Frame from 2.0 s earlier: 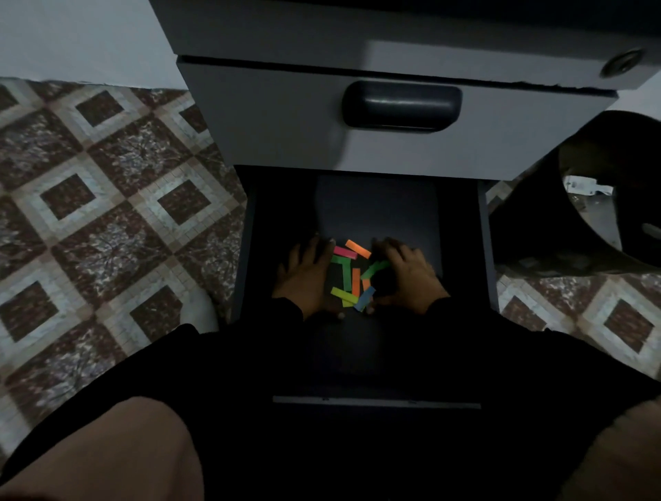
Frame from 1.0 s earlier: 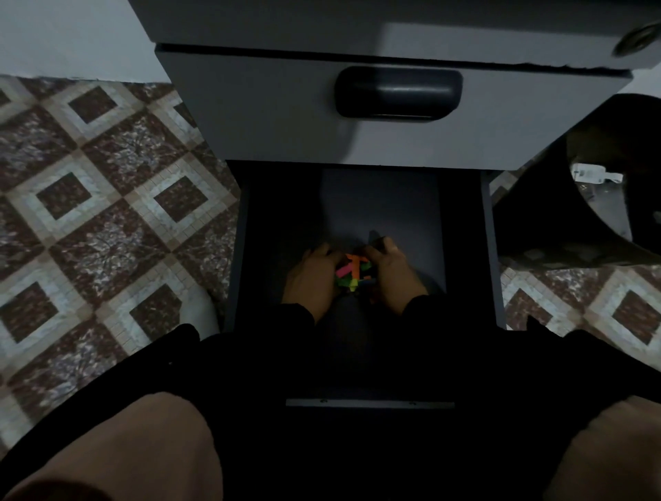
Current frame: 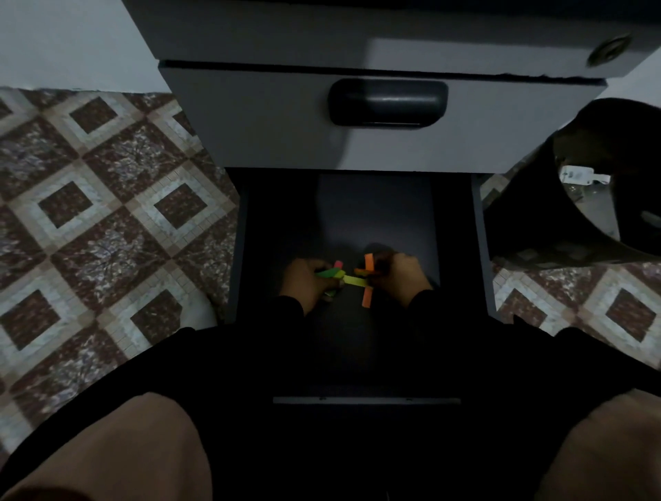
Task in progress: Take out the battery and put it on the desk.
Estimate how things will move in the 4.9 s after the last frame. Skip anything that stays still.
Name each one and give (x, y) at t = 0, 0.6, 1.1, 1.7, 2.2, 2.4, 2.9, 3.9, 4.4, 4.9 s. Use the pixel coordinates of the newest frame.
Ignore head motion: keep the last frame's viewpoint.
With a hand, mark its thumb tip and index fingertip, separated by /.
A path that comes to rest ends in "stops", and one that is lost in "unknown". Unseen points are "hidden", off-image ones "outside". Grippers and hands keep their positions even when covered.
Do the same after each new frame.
bunch of colored sticky flags: (332, 275) (347, 246) (471, 61) outside outside outside outside outside hidden hidden
bunch of colored sticky flags: (368, 265) (415, 245) outside outside outside outside hidden hidden hidden hidden
left hand: (340, 287)/(339, 279) (364, 261)/(357, 246) (506, 104)/(494, 66) outside outside outside outside (383, 353)/(355, 275) (337, 298)/(335, 264) (342, 285)/(343, 264)
right hand: (368, 271)/(367, 262) (408, 267)/(418, 260) (609, 51)/outside outside outside outside outside (424, 304)/(414, 263) (375, 305)/(397, 277) (364, 300)/(391, 253)

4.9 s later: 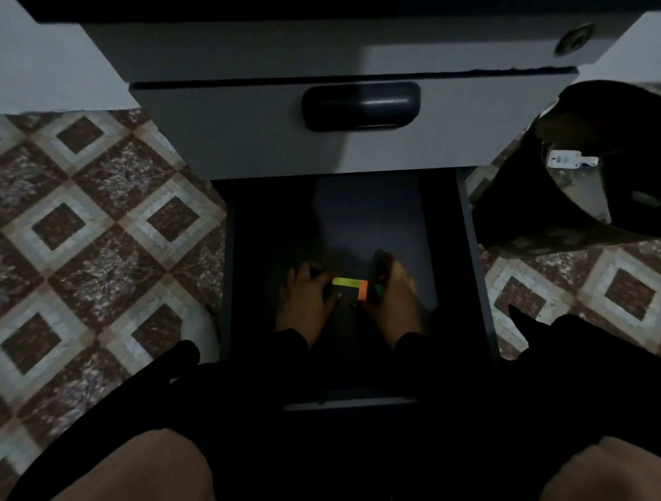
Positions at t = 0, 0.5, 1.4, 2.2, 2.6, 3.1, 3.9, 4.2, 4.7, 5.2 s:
yellow sticky flag: (346, 282) (342, 287) (338, 286) (344, 287) (371, 244) outside outside outside outside hidden
orange sticky flag: (362, 290) (371, 283) (368, 285) (372, 274) (429, 233) outside outside outside hidden hidden
green sticky flag: (379, 289) (384, 289) hidden (380, 305) (438, 277) (635, 2) outside outside hidden hidden
left hand: (336, 288)/(335, 266) (336, 286)/(332, 278) (334, 294)/(331, 291) (337, 296)/(334, 294) (358, 260)/(357, 254) outside outside outside outside (391, 333)/(364, 246)
right hand: (359, 301)/(383, 252) (379, 292)/(390, 258) (384, 281)/(383, 267) (382, 287)/(379, 282) (434, 249)/(447, 240) outside outside outside outside (520, 328)/(515, 256)

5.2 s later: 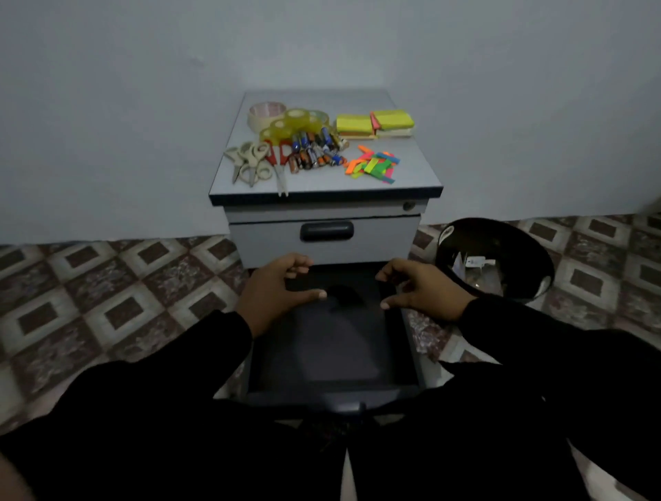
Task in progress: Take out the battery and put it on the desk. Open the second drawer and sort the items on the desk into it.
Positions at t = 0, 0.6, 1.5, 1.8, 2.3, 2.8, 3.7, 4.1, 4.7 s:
gray drawer with dark interior: (330, 339) (330, 339) (335, 336) (333, 324) (331, 307) (330, 300) (330, 287) stops
left hand: (323, 295)/(315, 268) (282, 399)/(277, 354) (285, 398)/(285, 384) (284, 365)/(283, 356) (286, 321)/(283, 315) (302, 301)/(241, 304) (325, 291)/(309, 281) (324, 280)/(305, 279) (316, 273)/(314, 271)
right hand: (380, 305)/(377, 279) (384, 405)/(373, 368) (391, 390)/(376, 379) (385, 360)/(373, 352) (376, 319)/(370, 308) (370, 301)/(414, 279) (335, 243)/(350, 234) (334, 231)/(349, 230) (335, 236)/(347, 237)

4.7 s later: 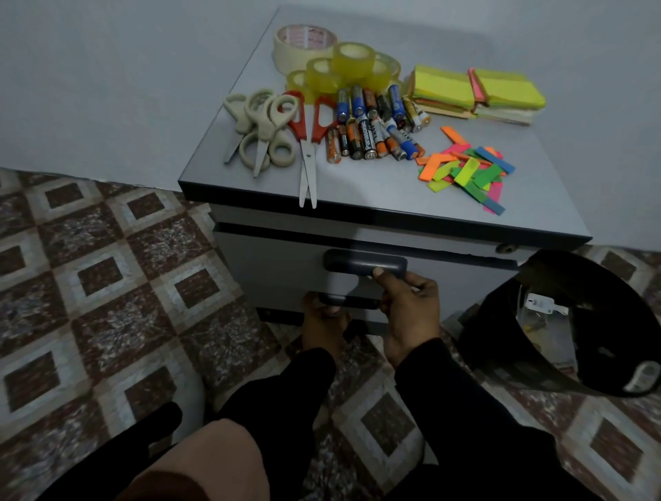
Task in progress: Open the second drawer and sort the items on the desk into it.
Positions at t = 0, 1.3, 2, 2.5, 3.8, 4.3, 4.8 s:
gray drawer with cardboard dividers: (362, 273) (360, 300) (353, 321) (355, 319) (360, 322) stops
left hand: (334, 300)/(333, 297) (322, 414)/(289, 363) outside/(266, 464) outside/(271, 486) (329, 78)/(304, 83) (282, 57)/(287, 31) (297, 73)/(288, 50)
right hand: (376, 268)/(393, 268) (410, 429)/(409, 349) outside/(408, 471) outside/(408, 493) (400, 97)/(407, 86) (408, 59)/(393, 52) (397, 76)/(387, 70)

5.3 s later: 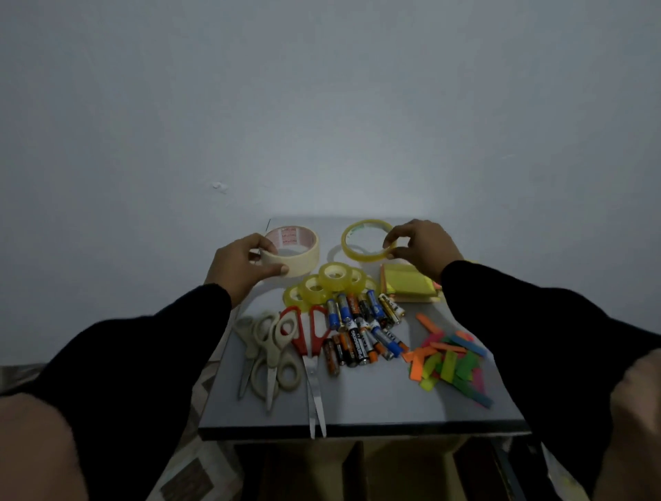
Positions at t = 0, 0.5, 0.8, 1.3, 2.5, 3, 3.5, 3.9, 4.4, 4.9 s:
cream masking tape roll: (290, 250) (286, 367) outside outside (319, 496) (319, 494) outside outside stops
large thin clear tape roll: (369, 240) (399, 343) (423, 464) outside outside outside outside outside outside outside
left hand: (287, 270)/(274, 256) (278, 409)/(254, 384) outside outside outside/(292, 496) outside/(285, 493) outside/(289, 492) outside outside outside
right hand: (386, 253)/(385, 247) (436, 376)/(431, 357) outside/(469, 484) outside outside outside outside outside outside/(342, 492) outside/(332, 486)

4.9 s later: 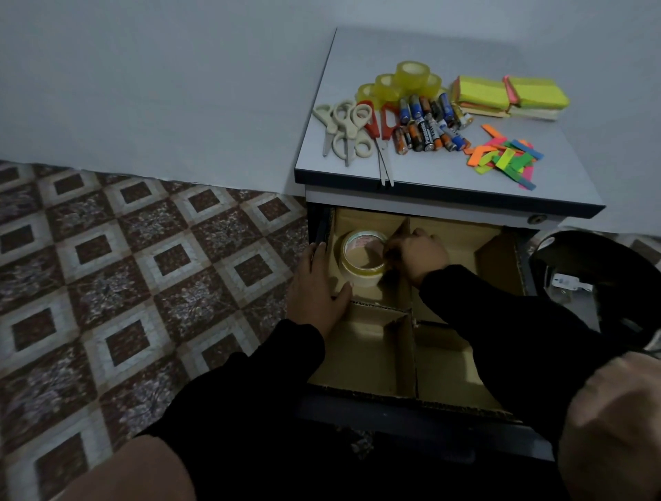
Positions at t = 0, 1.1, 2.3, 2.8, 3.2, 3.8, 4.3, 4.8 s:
small yellowish tape roll: (412, 74) (412, 74) (412, 74) (412, 74) (411, 72) (408, 43) (342, 202) (310, 272)
small yellowish tape roll: (429, 85) (429, 85) (429, 85) (429, 85) (428, 83) (452, 57) (408, 191) (358, 262)
left hand: (349, 277)/(321, 238) (350, 277)/(319, 238) (406, 74)/(394, 30) (419, 85)/(402, 46) (417, 87)/(407, 58) (414, 71)/(404, 25) (362, 235)/(341, 180) (322, 295)/(309, 248)
right hand: (389, 255)/(380, 245) (391, 257)/(388, 250) (444, 88)/(443, 57) (425, 92)/(433, 61) (420, 96)/(426, 73) (443, 79)/(454, 46) (407, 209)/(410, 168) (365, 276)/(356, 240)

